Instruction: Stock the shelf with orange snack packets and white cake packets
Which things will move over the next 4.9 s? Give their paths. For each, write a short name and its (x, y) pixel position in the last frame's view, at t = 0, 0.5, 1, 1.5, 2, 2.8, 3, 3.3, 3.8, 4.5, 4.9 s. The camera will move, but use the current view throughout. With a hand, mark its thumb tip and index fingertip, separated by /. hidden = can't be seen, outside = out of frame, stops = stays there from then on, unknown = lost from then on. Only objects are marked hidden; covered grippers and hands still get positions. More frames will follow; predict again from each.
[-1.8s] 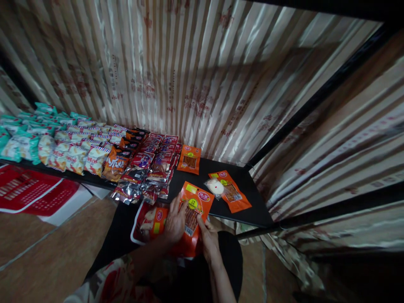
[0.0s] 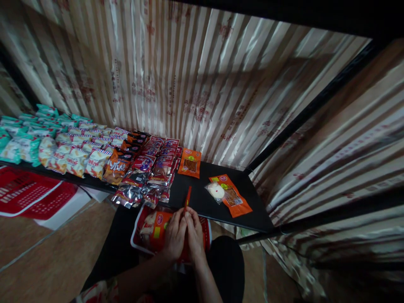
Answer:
orange snack packet: (186, 210) (185, 209) (185, 212) (185, 210) (187, 209) (191, 202) (190, 200) (192, 194) (192, 185) (190, 177) (190, 175)
left hand: (183, 217)/(185, 210) (180, 213)/(183, 212) (179, 209)/(182, 208) (177, 203)/(183, 204) (180, 200)/(186, 205) (183, 202)/(182, 197) (181, 199)/(183, 197) (184, 194)/(185, 187) (183, 185)/(181, 177) (186, 182)/(185, 177) (188, 183)/(187, 177)
right hand: (187, 214)/(186, 210) (186, 212)/(185, 207) (192, 213)/(191, 209) (198, 216)/(200, 212) (196, 214)/(197, 212) (200, 204)/(200, 205) (201, 206)/(204, 201) (202, 201)/(203, 195) (202, 190)/(199, 187) (200, 183)/(198, 180) (199, 180)/(197, 177)

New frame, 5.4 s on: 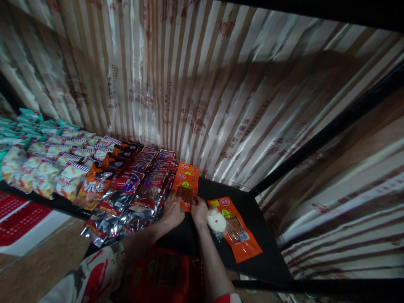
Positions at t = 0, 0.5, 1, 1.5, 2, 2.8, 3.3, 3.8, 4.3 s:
left hand: (180, 209)/(181, 198) (182, 203)/(183, 194) (183, 201)/(183, 193) (183, 201)/(184, 193) (183, 201)/(183, 193) (184, 207)/(187, 200) (182, 218)/(184, 209) (179, 235)/(181, 223) (174, 254)/(179, 238)
right hand: (195, 200)/(193, 194) (195, 195)/(192, 191) (195, 194)/(191, 191) (195, 193)/(192, 191) (192, 194)/(192, 191) (192, 200)/(191, 196) (191, 210)/(189, 205) (187, 223)/(185, 217) (184, 239)/(181, 230)

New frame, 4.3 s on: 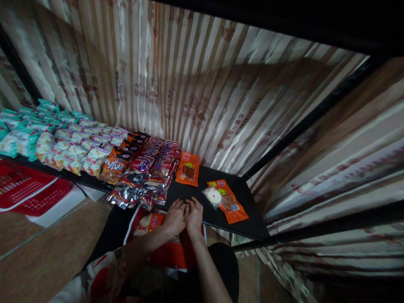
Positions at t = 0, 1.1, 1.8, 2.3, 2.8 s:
left hand: (183, 215)/(186, 206) (169, 235)/(173, 229) (164, 249)/(168, 233) (162, 252)/(168, 234) (161, 254)/(168, 235)
right hand: (190, 206)/(187, 201) (175, 225)/(170, 223) (170, 225)/(169, 218) (172, 229)/(173, 219) (177, 228)/(174, 226)

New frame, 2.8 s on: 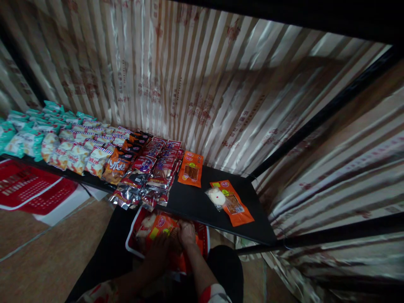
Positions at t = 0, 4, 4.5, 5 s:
orange snack packet: (172, 232) (166, 262) (163, 258) (164, 249)
left hand: (164, 256)/(171, 236) (168, 242)/(171, 236) (169, 235)/(174, 235) (166, 236)/(171, 231)
right hand: (179, 229)/(176, 227) (176, 243)/(174, 256) (170, 240)/(167, 249) (171, 242)/(169, 235)

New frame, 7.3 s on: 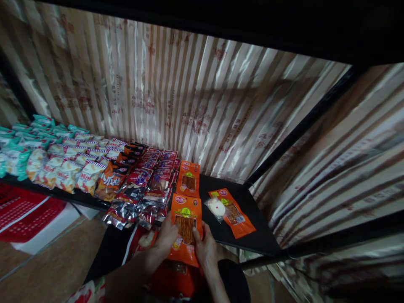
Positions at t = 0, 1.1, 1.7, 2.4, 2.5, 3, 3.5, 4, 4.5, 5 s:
orange snack packet: (184, 229) (187, 204) (188, 195) (189, 189) stops
left hand: (179, 224)/(175, 212) (185, 203)/(180, 195) (187, 198)/(185, 193) (189, 189)/(187, 186) (189, 189)/(187, 186) (188, 187)/(187, 184) (191, 185)/(188, 181) (195, 182)/(195, 177) stops
right hand: (197, 227)/(197, 222) (197, 203)/(198, 199) (197, 196)/(196, 193) (197, 188)/(196, 188) (197, 187)/(196, 187) (196, 185)/(196, 186) (196, 186)/(196, 186) (197, 186)/(195, 185) (196, 188)/(196, 185) (196, 190)/(196, 186)

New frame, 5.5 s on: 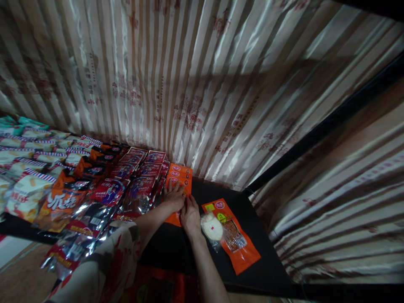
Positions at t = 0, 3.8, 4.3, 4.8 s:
orange snack packet: hidden (145, 301) outside outside
right hand: (184, 204)/(185, 196) (156, 290)/(157, 272) (155, 289)/(151, 291) (165, 302)/outside

